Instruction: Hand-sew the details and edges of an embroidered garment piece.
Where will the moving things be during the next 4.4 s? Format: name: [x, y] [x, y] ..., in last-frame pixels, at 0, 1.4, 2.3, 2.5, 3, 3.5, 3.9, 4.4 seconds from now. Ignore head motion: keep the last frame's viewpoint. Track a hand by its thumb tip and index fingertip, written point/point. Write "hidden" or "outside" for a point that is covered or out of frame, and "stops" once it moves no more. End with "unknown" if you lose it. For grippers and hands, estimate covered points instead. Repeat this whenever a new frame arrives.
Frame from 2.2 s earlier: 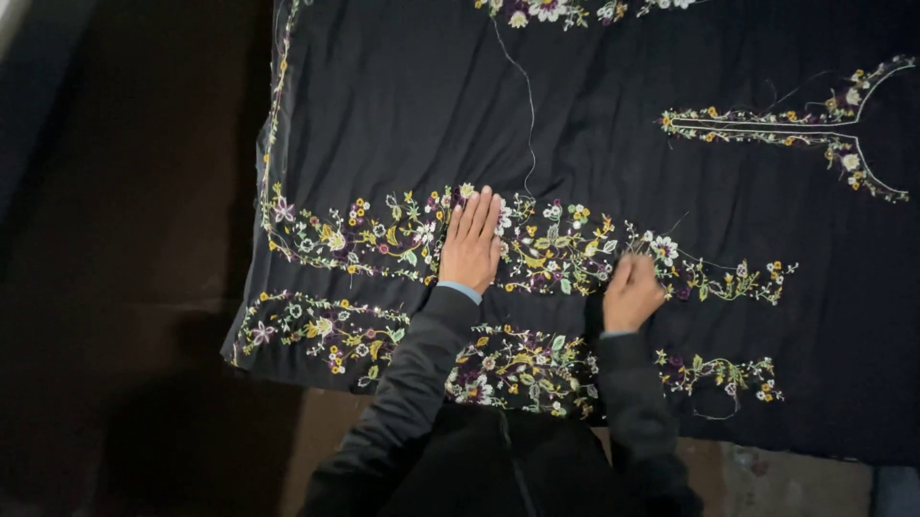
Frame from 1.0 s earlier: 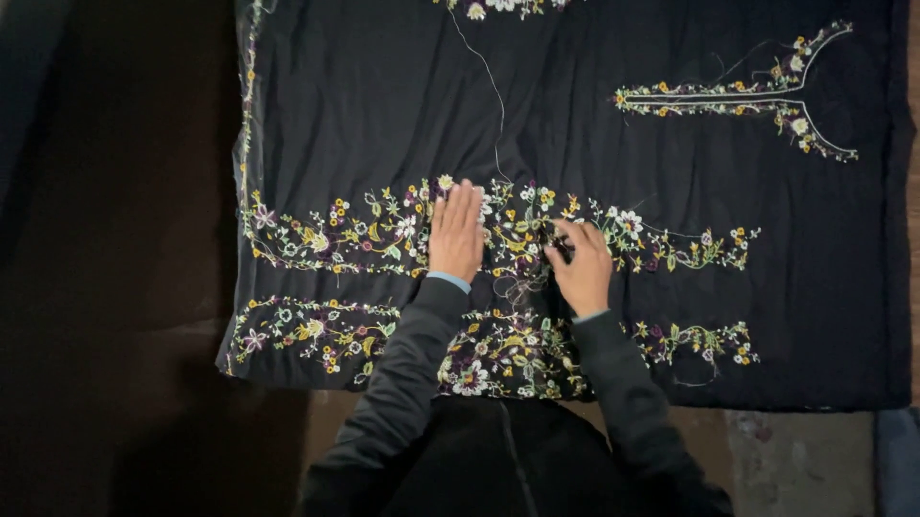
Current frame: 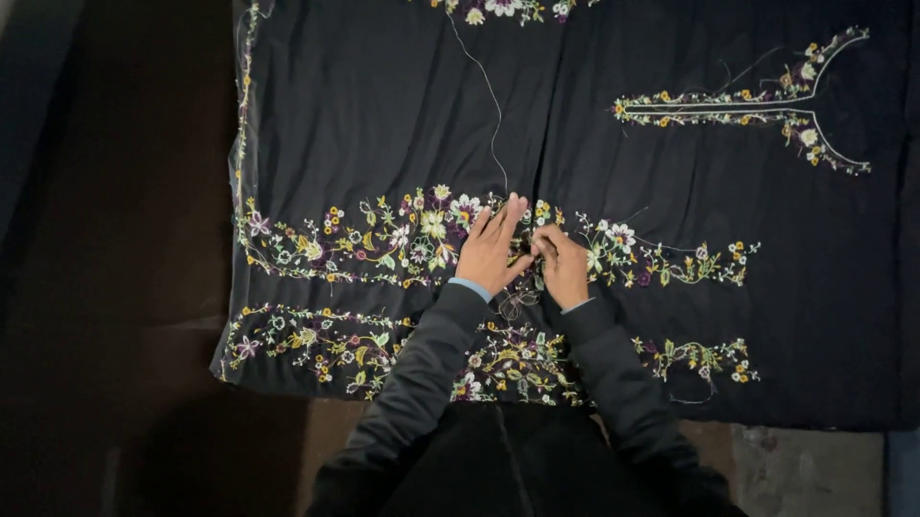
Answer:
left hand: [533, 254]/[519, 198] [549, 256]/[559, 221] [562, 265]/[580, 242] [578, 282]/[590, 250] [573, 284]/[587, 249] [572, 287]/[594, 246] stops
right hand: [537, 238]/[528, 241] [568, 257]/[563, 263] [556, 292]/[558, 288] [585, 278]/[593, 269] [586, 272]/[585, 273] [582, 289]/[586, 286] [579, 274]/[579, 276] [581, 280]/[584, 277]

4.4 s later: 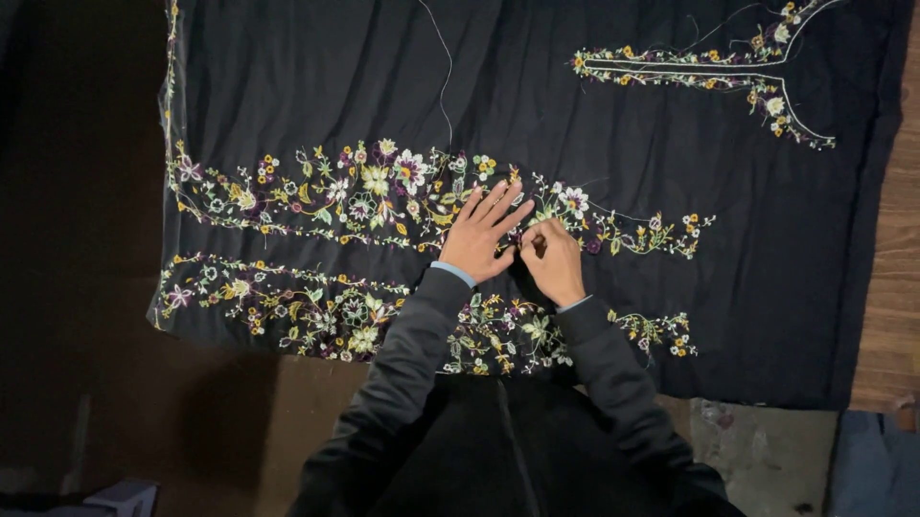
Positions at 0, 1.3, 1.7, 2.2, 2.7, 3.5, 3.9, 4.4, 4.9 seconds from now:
left hand: [514, 245]/[535, 201] [515, 241]/[520, 185] [516, 243]/[519, 186] [515, 242]/[517, 183] [512, 243]/[513, 179] [544, 236]/[549, 199] [547, 239]/[542, 199] [548, 235]/[544, 192] [546, 234]/[536, 186]
right hand: [525, 244]/[529, 241] [531, 224]/[538, 215] [520, 223]/[522, 222] [519, 224]/[521, 225] [523, 249]/[524, 254] [551, 257]/[550, 249] [553, 229]/[563, 212] [560, 221]/[561, 215] [547, 217]/[555, 223]

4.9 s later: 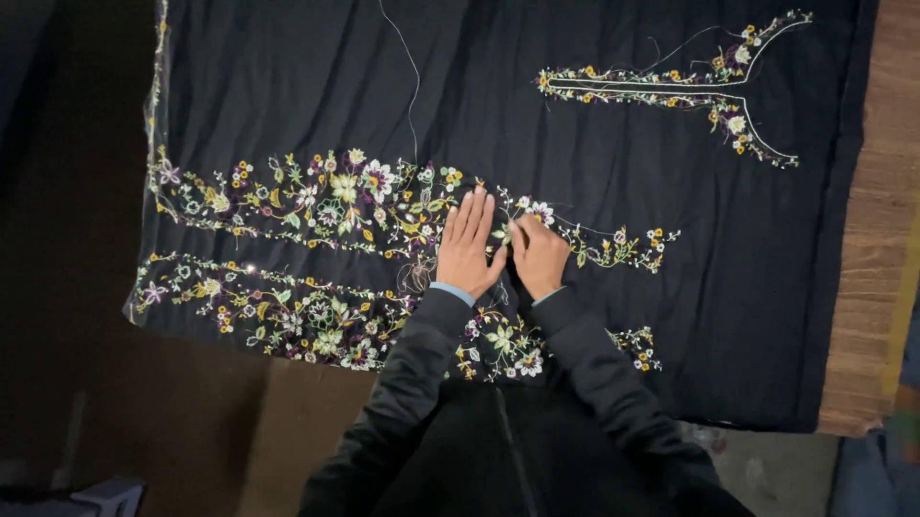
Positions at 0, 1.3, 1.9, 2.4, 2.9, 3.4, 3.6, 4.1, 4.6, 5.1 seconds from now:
short pale thread strand: [586, 230] [586, 230] hidden hidden hidden hidden hidden hidden [560, 233] [575, 219]
left hand: [505, 243]/[492, 195] [493, 244]/[482, 205] [533, 241]/[505, 191] [533, 237]/[507, 188] [533, 237]/[507, 188] [534, 238]/[508, 189] [533, 239]/[507, 188] [533, 237]/[503, 188] [544, 229]/[530, 179] [545, 228]/[531, 178]
right hand: [509, 227]/[518, 233] [541, 239]/[547, 246] [519, 217]/[515, 213] [539, 213]/[534, 211] [524, 217]/[531, 214] [527, 214]/[537, 217] [534, 211]/[543, 217] [542, 228]/[548, 227] [553, 231]/[558, 235] [588, 226]/[595, 232]

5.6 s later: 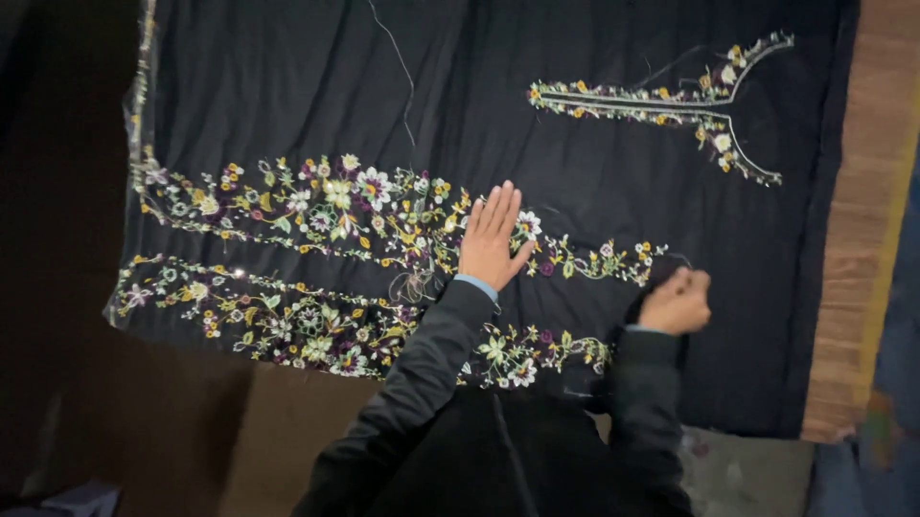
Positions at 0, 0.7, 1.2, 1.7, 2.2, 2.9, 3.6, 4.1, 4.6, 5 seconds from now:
left hand: [534, 240]/[520, 190] [532, 245]/[496, 187] [527, 243]/[495, 186] [526, 243]/[495, 185] [532, 247]/[496, 185] [517, 251]/[500, 195] stops
right hand: [683, 269]/[683, 276] [527, 213]/[533, 217] [532, 213]/[535, 212] [522, 213]/[524, 217] [542, 244]/[548, 244] [521, 227]/[521, 221] [514, 222]/[512, 217] [527, 227]/[531, 227] [517, 225]/[520, 222] [518, 226]/[522, 224]

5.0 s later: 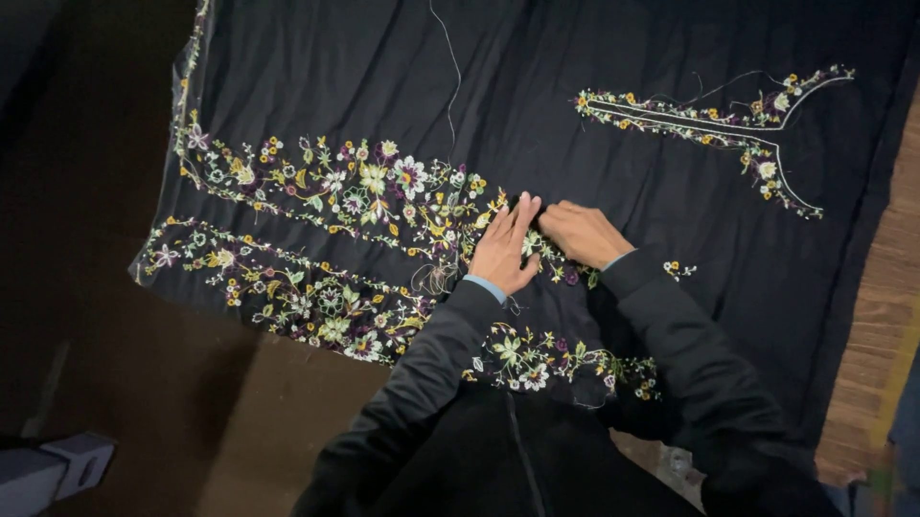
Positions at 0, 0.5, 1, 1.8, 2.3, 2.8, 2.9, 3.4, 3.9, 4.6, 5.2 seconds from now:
tangle of pale loose threads: [433, 280] [433, 280] [433, 280] [422, 282] [454, 297] [443, 284] stops
long white thread: [459, 79] [459, 79] [459, 79] [459, 79] [459, 79] [459, 79] [459, 79] [431, 51] [421, 60] [398, 33] [398, 33]
left hand: [537, 254]/[528, 198] [538, 257]/[528, 202] [533, 258]/[528, 203] [485, 268]/[492, 255] [444, 290]/[445, 298] [412, 224]/[415, 210] [416, 209]/[412, 185] [422, 201]/[412, 175] [414, 197]/[409, 170] [366, 176]/[342, 152] [365, 174]/[344, 151]
right hand: [545, 230]/[549, 229] [590, 194]/[594, 204] [546, 250]/[553, 250] [501, 270]/[500, 265] [452, 264]/[451, 257] [431, 210]/[431, 190] [434, 189]/[426, 174] [422, 177]/[419, 182] [491, 186]/[491, 188] [373, 166]/[365, 159] [365, 155]/[377, 154]

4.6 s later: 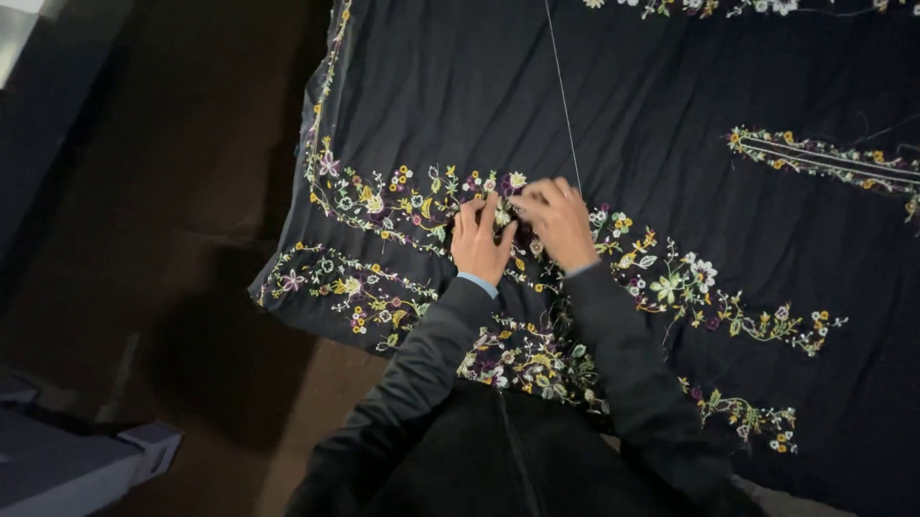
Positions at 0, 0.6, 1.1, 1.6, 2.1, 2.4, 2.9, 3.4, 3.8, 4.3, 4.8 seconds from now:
left hand: [513, 221]/[495, 198] [514, 219]/[494, 196] [510, 219]/[490, 191] [508, 220]/[488, 191] [509, 222]/[490, 194] [507, 221]/[488, 194] [486, 211]/[470, 186] [487, 220]/[476, 180] [492, 210]/[467, 170] [481, 222]/[464, 185] [443, 200]/[439, 182]
right hand: [520, 210]/[511, 203] [513, 200]/[524, 198] [519, 191]/[535, 196] [513, 186]/[527, 185] [508, 183]/[514, 188] [531, 175]/[527, 173] [489, 191]/[493, 185] [491, 196]/[503, 200] [516, 208]/[525, 223] [469, 198]/[470, 182] [459, 195]/[473, 197]

